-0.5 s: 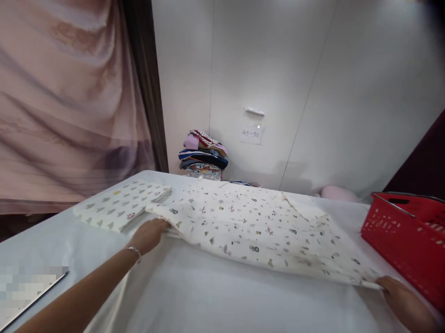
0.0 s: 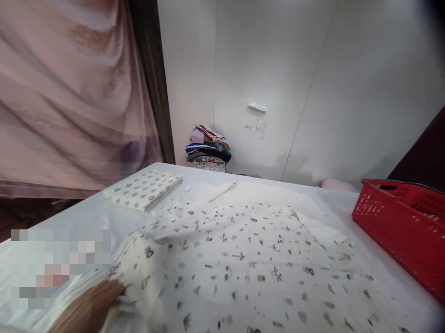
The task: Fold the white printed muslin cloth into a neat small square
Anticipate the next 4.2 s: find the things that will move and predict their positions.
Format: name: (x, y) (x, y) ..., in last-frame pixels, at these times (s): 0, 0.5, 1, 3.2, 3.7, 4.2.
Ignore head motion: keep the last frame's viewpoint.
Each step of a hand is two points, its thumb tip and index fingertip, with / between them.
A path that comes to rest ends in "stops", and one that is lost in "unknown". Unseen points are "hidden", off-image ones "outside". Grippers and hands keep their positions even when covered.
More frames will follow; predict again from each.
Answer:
white printed muslin cloth: (247, 268) (233, 257) (234, 232) (244, 222) stops
left hand: (108, 301)/(127, 288) (164, 207)/(164, 213) (179, 189)/(178, 189) unknown

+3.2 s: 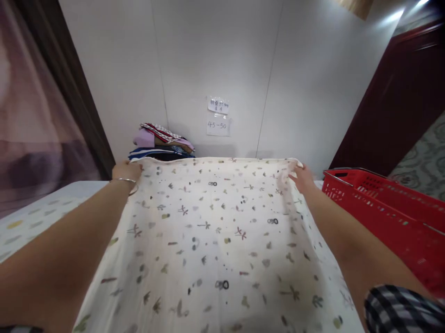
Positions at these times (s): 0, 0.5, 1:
right hand: (294, 168)/(298, 164) (283, 193)/(291, 187) (265, 197)/(272, 189)

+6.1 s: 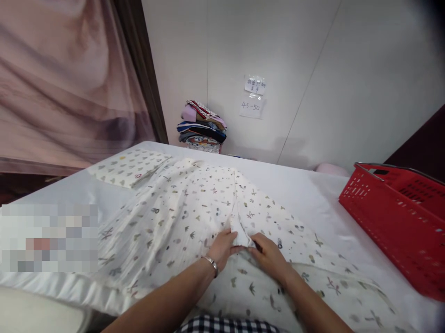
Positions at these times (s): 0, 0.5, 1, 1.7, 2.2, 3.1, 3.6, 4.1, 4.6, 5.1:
white printed muslin cloth: (216, 229) (210, 228) (211, 230) (210, 230) (208, 232) (227, 244) (228, 247) (234, 253) (239, 249) (206, 245)
left hand: (240, 233)/(242, 231) (240, 240)/(243, 236) (243, 247)/(247, 239) (239, 249)/(242, 236) (248, 238)/(243, 221) (235, 203)/(240, 196) (224, 203)/(229, 201) (240, 210)/(242, 210) (246, 221)/(251, 211) (259, 253)/(265, 241)
right hand: (249, 249)/(247, 244) (249, 233)/(246, 236) (242, 246)/(237, 243) (237, 258)/(233, 247) (253, 248)/(243, 234) (354, 254)/(356, 235) unknown

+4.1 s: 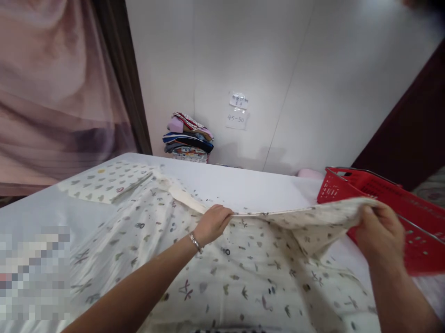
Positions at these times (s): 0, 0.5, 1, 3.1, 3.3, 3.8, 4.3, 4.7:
white printed muslin cloth: (226, 259) (231, 255) (198, 254) (223, 263) (227, 266) (222, 263) (221, 262) (218, 263)
left hand: (230, 216)/(232, 216) (236, 226)/(241, 216) (250, 255)/(254, 243) (80, 292)/(109, 267) (134, 276)/(142, 267) (185, 292)/(187, 279) (178, 273)/(183, 272) (171, 300)/(184, 293)
right hand: (354, 205)/(350, 201) (350, 209)/(346, 207) (263, 253)/(249, 248) unknown

